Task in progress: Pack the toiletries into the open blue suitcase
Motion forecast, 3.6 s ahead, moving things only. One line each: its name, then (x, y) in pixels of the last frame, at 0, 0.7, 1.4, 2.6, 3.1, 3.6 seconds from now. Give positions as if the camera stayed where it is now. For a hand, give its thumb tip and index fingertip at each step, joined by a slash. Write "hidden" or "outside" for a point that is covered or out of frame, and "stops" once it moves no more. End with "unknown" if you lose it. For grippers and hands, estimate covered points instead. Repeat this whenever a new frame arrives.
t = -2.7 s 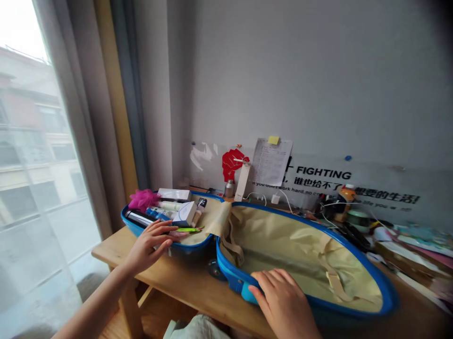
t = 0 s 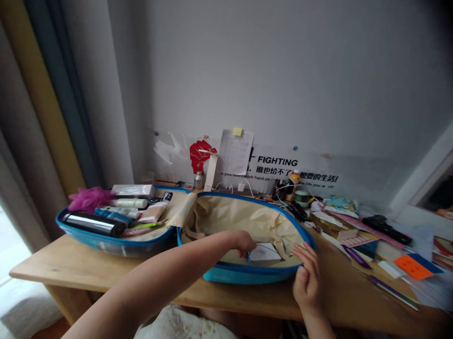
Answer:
long white box with text: (132, 190) (132, 190) (141, 188) (248, 222) (237, 237) (236, 241)
left hand: (261, 249)/(254, 254) (259, 230)/(259, 235) (148, 194)/(148, 186) (244, 231)/(254, 206) (237, 247)/(245, 226) (235, 248)/(241, 233)

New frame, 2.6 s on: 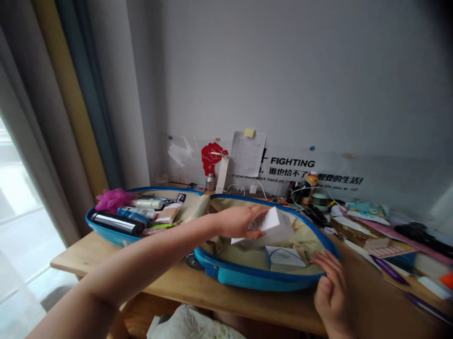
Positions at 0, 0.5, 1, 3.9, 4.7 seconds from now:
long white box with text: (265, 227) (254, 241) (251, 245) (246, 246) (246, 246)
long glossy black container: (118, 223) (118, 223) (118, 223) hidden (259, 256)
left hand: (260, 236)/(269, 210) (251, 251)/(259, 231) (249, 253)/(255, 237) unknown

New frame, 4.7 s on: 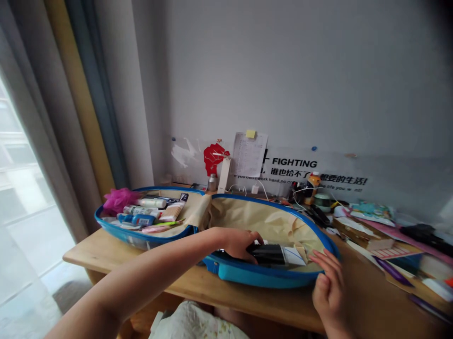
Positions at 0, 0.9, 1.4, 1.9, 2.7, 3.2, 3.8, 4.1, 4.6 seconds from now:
long glossy black container: (258, 253) (248, 258) stops
white and pale green bottle: (152, 202) (152, 202) (152, 202) (153, 201) (154, 199) (240, 208) (236, 225) (236, 227) (236, 229)
left hand: (255, 267)/(262, 243) (245, 264)/(250, 246) (240, 255)/(243, 248) (167, 198)/(171, 192) (165, 200)/(165, 194) (235, 216)/(241, 207) (231, 236)/(233, 227) (230, 235)/(233, 231) (236, 233)/(235, 231)

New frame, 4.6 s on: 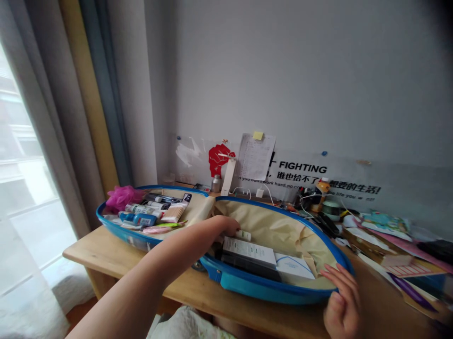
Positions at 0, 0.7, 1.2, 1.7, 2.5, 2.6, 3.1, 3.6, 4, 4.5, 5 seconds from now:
small clear bottle: (144, 209) (144, 209) (144, 209) (154, 195) (241, 222) (240, 224) stops
left hand: (239, 238)/(238, 236) (193, 194)/(192, 191) unknown

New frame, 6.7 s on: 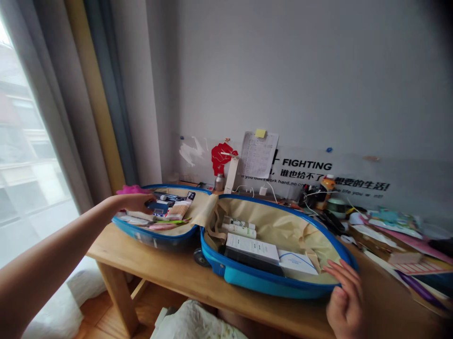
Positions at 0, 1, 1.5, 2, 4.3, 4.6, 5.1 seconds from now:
blue pump bottle: (156, 207) (264, 219) (272, 237) (271, 240) hidden (283, 241) (283, 241)
pack of cotton swabs: (178, 211) (178, 211) (178, 211) (178, 211) (301, 255) (303, 265) (299, 264)
left hand: (155, 213)/(156, 206) (269, 222)/(264, 216) (282, 239)/(276, 234) (283, 245)/(280, 240) (302, 274)/(294, 252) (296, 285)/(293, 253) (294, 256)/(290, 230)

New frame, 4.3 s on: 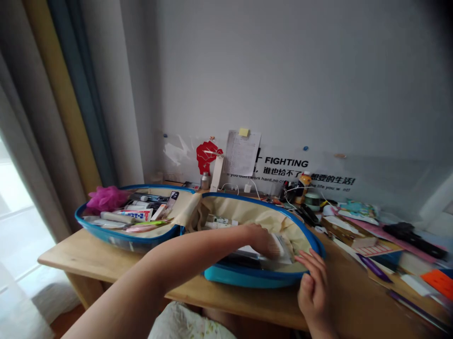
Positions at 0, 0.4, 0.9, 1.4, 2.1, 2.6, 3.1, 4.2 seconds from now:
pack of cotton swabs: (278, 247) (280, 256) (276, 255) stops
white toothpaste with red and blue lettering: (137, 215) (137, 215) (137, 215) (137, 215) (140, 215) (138, 211) (146, 194) (264, 223)
left hand: (278, 264)/(272, 244) (273, 275)/(272, 245) (270, 248)/(268, 224) unknown

